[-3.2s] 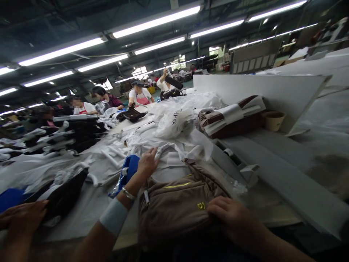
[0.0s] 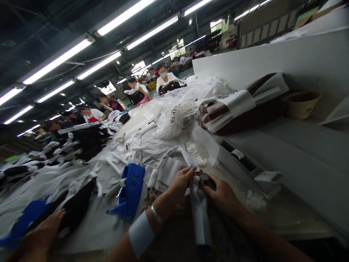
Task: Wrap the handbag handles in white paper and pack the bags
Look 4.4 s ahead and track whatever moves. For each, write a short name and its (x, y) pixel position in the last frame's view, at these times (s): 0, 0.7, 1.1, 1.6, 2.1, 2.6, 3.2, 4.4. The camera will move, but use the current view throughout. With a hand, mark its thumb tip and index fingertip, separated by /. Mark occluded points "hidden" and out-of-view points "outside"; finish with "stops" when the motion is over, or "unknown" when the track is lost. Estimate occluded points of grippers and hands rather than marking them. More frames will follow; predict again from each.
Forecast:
brown handbag with yellow zipper: (188, 222) (194, 233) (191, 240) (191, 238) (190, 235) (190, 245) (191, 243) (193, 246)
small white wrapping paper sheet: (169, 170) (169, 170) (169, 170) (169, 170) (169, 172) (217, 168) (198, 169) (207, 172)
left hand: (198, 168)/(201, 171) (202, 182)/(200, 177) (206, 184)/(209, 182) (203, 185)/(206, 180) (202, 182)/(203, 178) (202, 187)/(202, 176) (204, 186)/(201, 173) (204, 188)/(193, 172)
right hand: (200, 181)/(198, 175) (203, 183)/(199, 176) (206, 183)/(201, 188) (182, 166)/(186, 166) (170, 165)/(171, 161) (224, 165)/(226, 163) (196, 172)/(197, 173) (212, 172)/(202, 172)

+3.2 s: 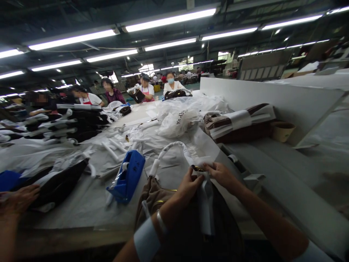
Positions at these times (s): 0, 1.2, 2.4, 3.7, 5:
small white wrapping paper sheet: (203, 162) (209, 165) (206, 170) (204, 162) (206, 166)
left hand: (206, 175)/(201, 168) (205, 177)/(195, 166) (195, 184)/(189, 172) (201, 163)/(199, 161) (200, 170)/(202, 170)
right hand: (201, 164)/(198, 167) (213, 166)/(202, 167) (205, 178)/(202, 180) (205, 168)/(198, 169) (206, 167)/(200, 169)

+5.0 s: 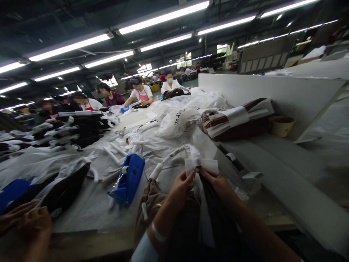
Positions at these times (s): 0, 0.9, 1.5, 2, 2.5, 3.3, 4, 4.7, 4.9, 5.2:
brown handbag with yellow zipper: (187, 222) (188, 226) (187, 224) (188, 225) (186, 228) (187, 231) (188, 223) (188, 227) stops
small white wrapping paper sheet: (201, 167) (197, 166) (196, 168) (193, 170) (194, 168) (195, 172) (193, 170) (194, 172) (194, 171) (191, 169)
left hand: (195, 172)/(198, 170) (198, 174)/(195, 171) (196, 172)/(193, 171) (198, 174)/(196, 173) (197, 174)/(195, 181) (196, 175)/(196, 176) (195, 172)/(195, 171) (192, 170)/(189, 178) (193, 170)/(189, 181) (193, 170)/(191, 178)
right hand: (201, 168)/(197, 169) (198, 169)/(202, 170) (204, 164)/(200, 168) (197, 170)/(196, 167) (196, 166)/(199, 169) (199, 175)/(200, 176) (198, 176)/(196, 172) (197, 181)/(196, 171) (198, 181)/(197, 172) (196, 177)/(196, 169)

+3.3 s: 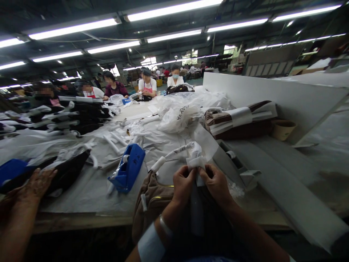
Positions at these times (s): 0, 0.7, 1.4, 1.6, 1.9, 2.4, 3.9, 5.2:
brown handbag with yellow zipper: (185, 218) (186, 212) (186, 215) (187, 216) (185, 216) (181, 220) (178, 218) (186, 219)
small white wrapping paper sheet: (196, 165) (195, 164) (196, 165) (195, 165) (192, 163) (188, 164) (195, 161) (196, 162)
left hand: (197, 168)/(197, 169) (197, 165)/(197, 165) (194, 163)/(190, 171) (195, 164)/(190, 174) (194, 164)/(192, 171) (190, 169)/(193, 172) unknown
right hand: (200, 169)/(200, 170) (200, 169)/(197, 165) (198, 174)/(197, 165) (199, 174)/(198, 165) (197, 171)/(197, 163) (194, 173)/(192, 163) (194, 173)/(192, 167) (199, 167)/(198, 163)

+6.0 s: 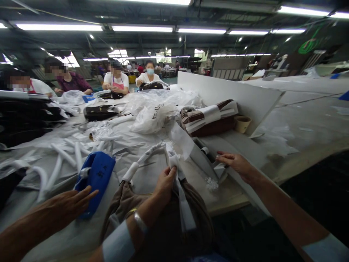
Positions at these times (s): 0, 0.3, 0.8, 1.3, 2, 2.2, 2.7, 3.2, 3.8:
right hand: (216, 157)/(216, 160) (234, 157)/(233, 156) (234, 175)/(233, 176) (182, 174)/(182, 176) (171, 165)/(182, 170) (172, 165)/(183, 169) (177, 168)/(184, 172) (177, 169)/(185, 171) (178, 166)/(186, 170)

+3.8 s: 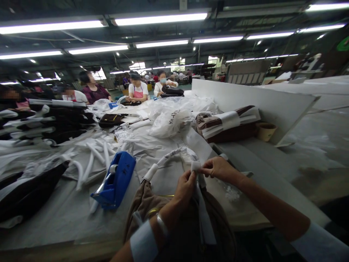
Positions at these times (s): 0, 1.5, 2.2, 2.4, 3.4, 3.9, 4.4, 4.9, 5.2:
brown handbag with yellow zipper: (183, 229) (182, 218) (185, 219) (182, 220) (187, 225) (183, 223) (186, 227) (186, 222) (184, 223)
left hand: (198, 170)/(201, 174) (198, 170)/(200, 170) (199, 168)/(201, 169) (195, 166)/(198, 169) (201, 174)/(201, 169) (197, 164)/(195, 162) (198, 176)/(194, 170) (196, 159)/(197, 160) (196, 162)/(197, 161)
right hand: (197, 170)/(204, 175) (200, 170)/(194, 166) (197, 171)/(197, 164) (201, 168)/(198, 165) (201, 185)/(199, 175) (204, 186)/(199, 176) (198, 187)/(198, 174) (207, 183)/(201, 170) (200, 189)/(205, 167)

